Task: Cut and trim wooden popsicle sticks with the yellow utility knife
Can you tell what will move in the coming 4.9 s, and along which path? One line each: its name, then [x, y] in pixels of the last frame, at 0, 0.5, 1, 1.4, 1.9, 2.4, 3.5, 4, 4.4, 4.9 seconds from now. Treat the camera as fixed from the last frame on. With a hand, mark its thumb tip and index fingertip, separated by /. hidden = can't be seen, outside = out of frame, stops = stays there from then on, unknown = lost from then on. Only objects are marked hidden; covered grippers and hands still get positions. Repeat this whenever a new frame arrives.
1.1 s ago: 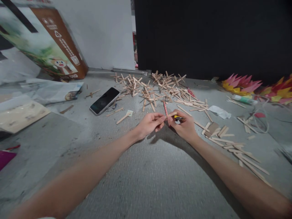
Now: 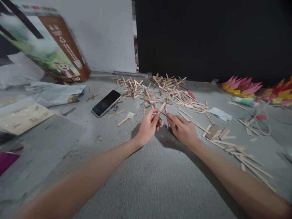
left hand: [161, 113]/[161, 114] [162, 113]/[161, 121] [162, 112]/[160, 120] [163, 116]/[163, 122] [164, 121]/[162, 127] [165, 117]/[160, 125] [166, 119]/[161, 126] [166, 117]/[161, 126] [166, 119]/[161, 126] [163, 126]/[161, 129]

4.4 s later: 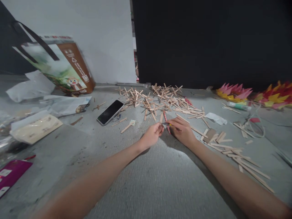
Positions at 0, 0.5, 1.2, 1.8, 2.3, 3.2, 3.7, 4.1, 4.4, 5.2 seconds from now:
left hand: [166, 125]/[162, 132] [163, 131]/[162, 134] [162, 130]/[161, 135] [165, 129]/[161, 132] [164, 128]/[161, 133] [165, 125]/[163, 133] [165, 126]/[164, 130] [165, 123]/[161, 128] [165, 124]/[162, 129] [165, 127]/[162, 132]
right hand: [171, 125]/[164, 123] [170, 127]/[163, 124] [170, 127]/[163, 124] [171, 126]/[163, 123] [171, 127]/[163, 124] [175, 124]/[168, 117] [168, 127]/[166, 125] stops

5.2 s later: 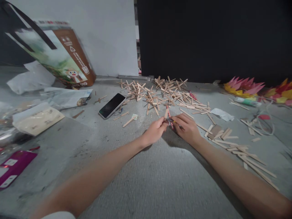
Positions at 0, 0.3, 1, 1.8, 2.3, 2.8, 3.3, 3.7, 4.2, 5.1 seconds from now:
yellow utility knife: [174, 122] [176, 122] [175, 122] [178, 117] [190, 143] [193, 148] [179, 144] [178, 143] [175, 143] [173, 143]
short wooden popsicle stick: [166, 114] [166, 114] [166, 113] [164, 118] [163, 145] [165, 144] stops
left hand: [168, 122]/[164, 127] [167, 122]/[165, 127] [167, 119]/[164, 127] [165, 120]/[164, 122] [159, 142]/[159, 144] [168, 149]/[164, 137] [167, 152]/[166, 136] stops
right hand: [174, 122]/[169, 120] [174, 121]/[170, 120] [174, 122]/[170, 120] [173, 117]/[172, 117] [183, 144]/[190, 151] [189, 149]/[196, 155] [177, 147]/[180, 146] stops

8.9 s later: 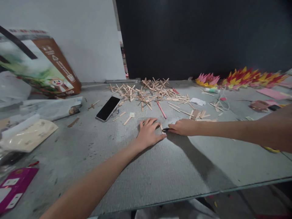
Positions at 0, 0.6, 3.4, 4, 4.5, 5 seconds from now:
yellow utility knife: [169, 128] [170, 128] hidden [181, 128] [171, 125] [167, 120]
short wooden popsicle stick: [162, 129] [162, 129] [161, 128] [159, 128] [156, 125] [155, 122]
left hand: [166, 136]/[161, 127] [166, 136]/[161, 127] [166, 134]/[161, 123] [165, 136]/[161, 123] [158, 121]/[152, 121] [155, 119]/[154, 123]

